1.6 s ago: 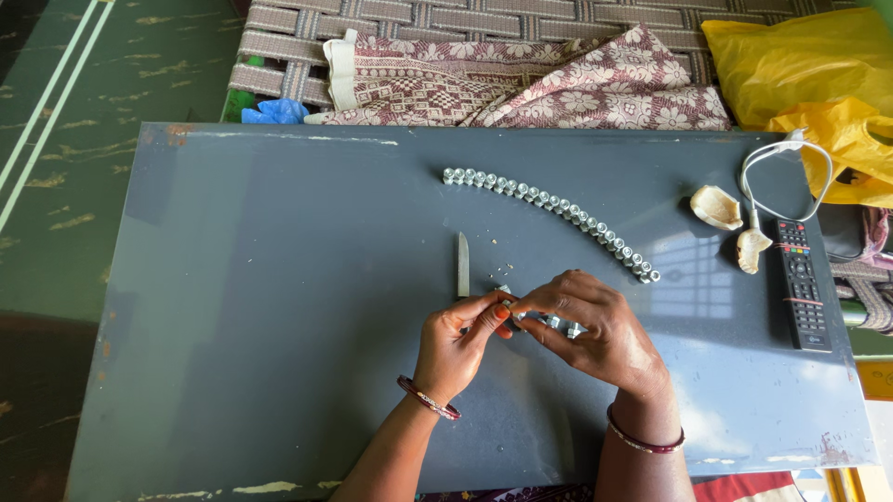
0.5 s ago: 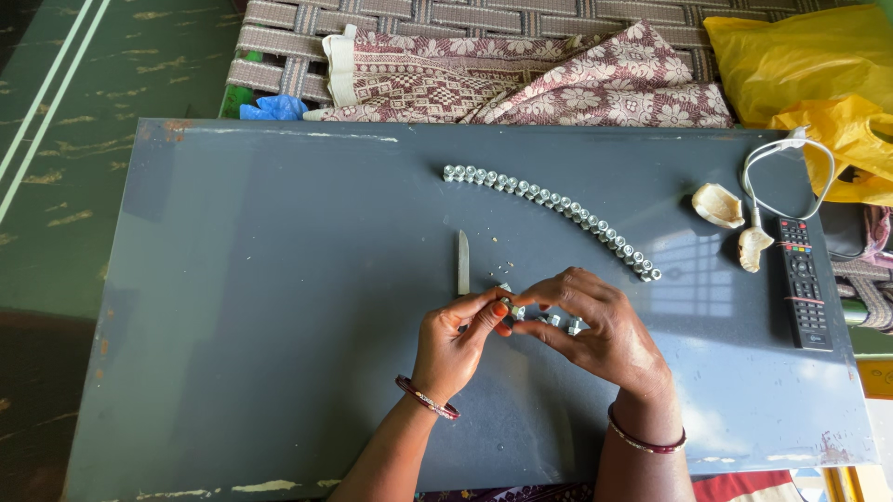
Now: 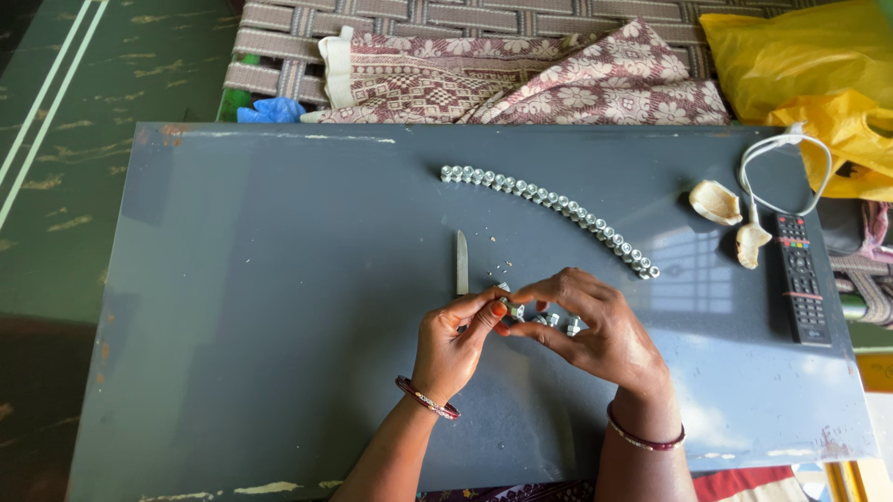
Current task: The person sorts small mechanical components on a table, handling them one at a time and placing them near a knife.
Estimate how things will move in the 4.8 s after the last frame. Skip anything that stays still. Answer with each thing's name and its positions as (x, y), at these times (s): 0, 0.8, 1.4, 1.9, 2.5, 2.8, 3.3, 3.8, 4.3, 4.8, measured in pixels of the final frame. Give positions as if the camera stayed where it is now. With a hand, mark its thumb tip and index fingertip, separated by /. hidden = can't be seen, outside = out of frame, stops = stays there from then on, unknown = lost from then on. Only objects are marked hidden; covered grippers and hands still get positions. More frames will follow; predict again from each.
small silver bolt with nut: (511, 307) (509, 316) (560, 303) (657, 291) stops
small silver bolt with nut: hidden hidden (574, 315) (574, 315) (574, 315) (574, 315) (574, 315) (566, 313) (528, 328) (524, 336)
left hand: (502, 307)/(508, 291) (501, 306)/(511, 285) (492, 314)/(492, 280) (489, 314)/(493, 289) (490, 313)/(496, 290) (490, 313)/(495, 291) (485, 308)/(487, 286) (480, 306)/(481, 282) (501, 326)/(504, 305) (508, 339)/(511, 323)
right hand: (516, 339)/(519, 302) (512, 321)/(518, 293) (557, 325)/(560, 299) (652, 300)/(663, 285) (648, 299)/(658, 280) (647, 298)/(659, 279) (659, 294)/(663, 269) (559, 322)/(566, 304) (530, 346)/(532, 314) (520, 356)/(517, 327)

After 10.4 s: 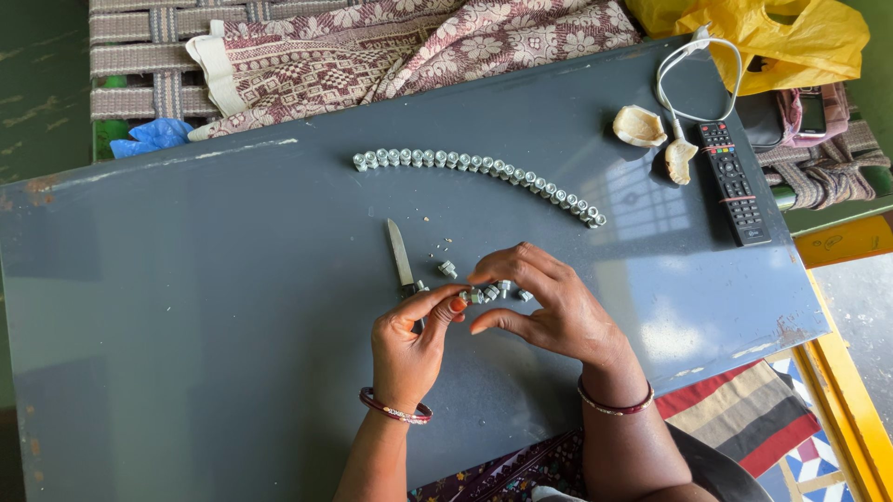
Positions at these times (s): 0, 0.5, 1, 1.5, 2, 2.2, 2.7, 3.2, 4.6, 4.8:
small silver bolt with nut: (470, 296) (471, 296) (472, 296) (473, 296) (472, 294) (473, 294) (473, 295) (472, 295) (636, 253) (627, 254)
left hand: (459, 298)/(462, 284) (460, 299)/(462, 283) (459, 299)/(463, 283) (459, 297)/(463, 282) (457, 297)/(463, 281) (459, 298)/(462, 282) (459, 299)/(461, 281) (458, 297)/(462, 282) (466, 290)/(481, 277) (466, 290)/(480, 278)
right hand: (478, 325)/(481, 287) (478, 320)/(481, 291) (477, 316)/(479, 289) (478, 317)/(480, 287) (477, 324)/(478, 282) (478, 318)/(478, 287) (478, 318)/(475, 287) (478, 321)/(478, 288) (630, 256)/(642, 242) (627, 256)/(639, 242)

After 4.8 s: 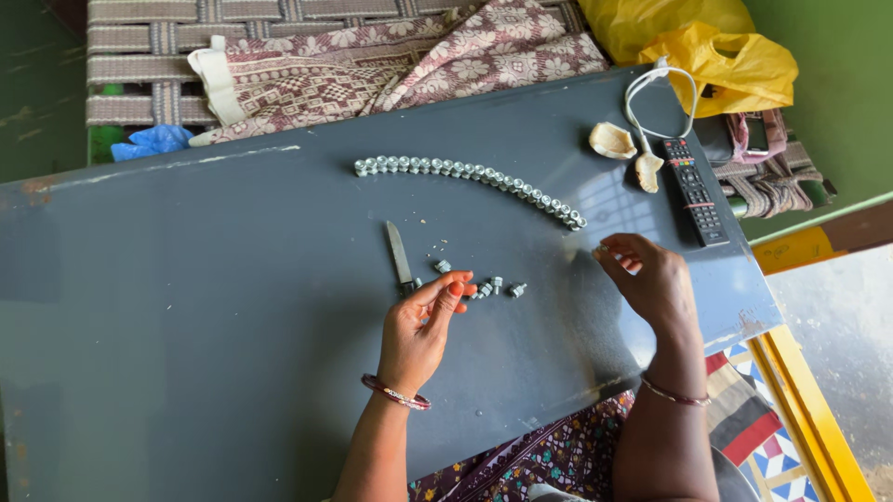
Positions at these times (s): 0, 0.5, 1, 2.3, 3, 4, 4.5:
small silver bolt with nut: (599, 251) (593, 232) stops
small silver bolt with nut: (516, 290) (516, 290) (516, 290) (516, 290) (507, 292) (453, 277) (451, 278)
left hand: (458, 284)/(470, 275) (461, 286)/(472, 275) (463, 287)/(472, 274) (458, 285)/(468, 274) (435, 278)/(446, 265) (431, 281)/(435, 276) (428, 280)/(434, 279)
right hand: (599, 254)/(608, 241) (589, 241)/(599, 222) (590, 240)/(602, 215) (604, 241)/(612, 206) (502, 299)/(506, 280) (449, 299)/(447, 271) (446, 303)/(450, 274)

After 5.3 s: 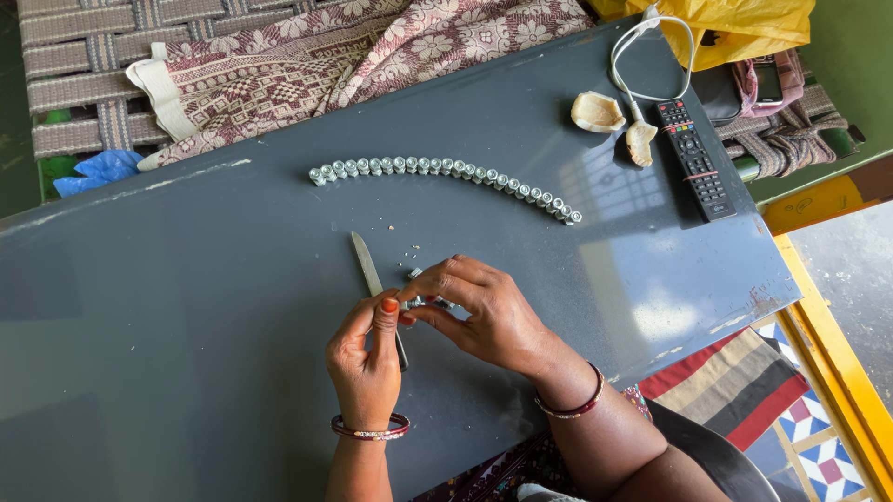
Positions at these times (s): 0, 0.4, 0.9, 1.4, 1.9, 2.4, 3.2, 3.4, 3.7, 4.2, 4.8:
left hand: (389, 300)/(401, 296) (390, 300)/(402, 292) (394, 299)/(405, 292) (395, 298)/(406, 290) (392, 299)/(404, 291) (395, 298)/(404, 289) (395, 287)/(400, 271) (399, 284)/(405, 271) stops
right hand: (407, 326)/(406, 293) (406, 326)/(406, 293) (409, 327)/(409, 291) (409, 321)/(412, 290) (410, 324)/(413, 295) (409, 322)/(413, 286) (414, 296)/(409, 268) (416, 297)/(413, 270) (417, 305)/(420, 268) (415, 298)/(417, 269) (415, 304)/(415, 275)

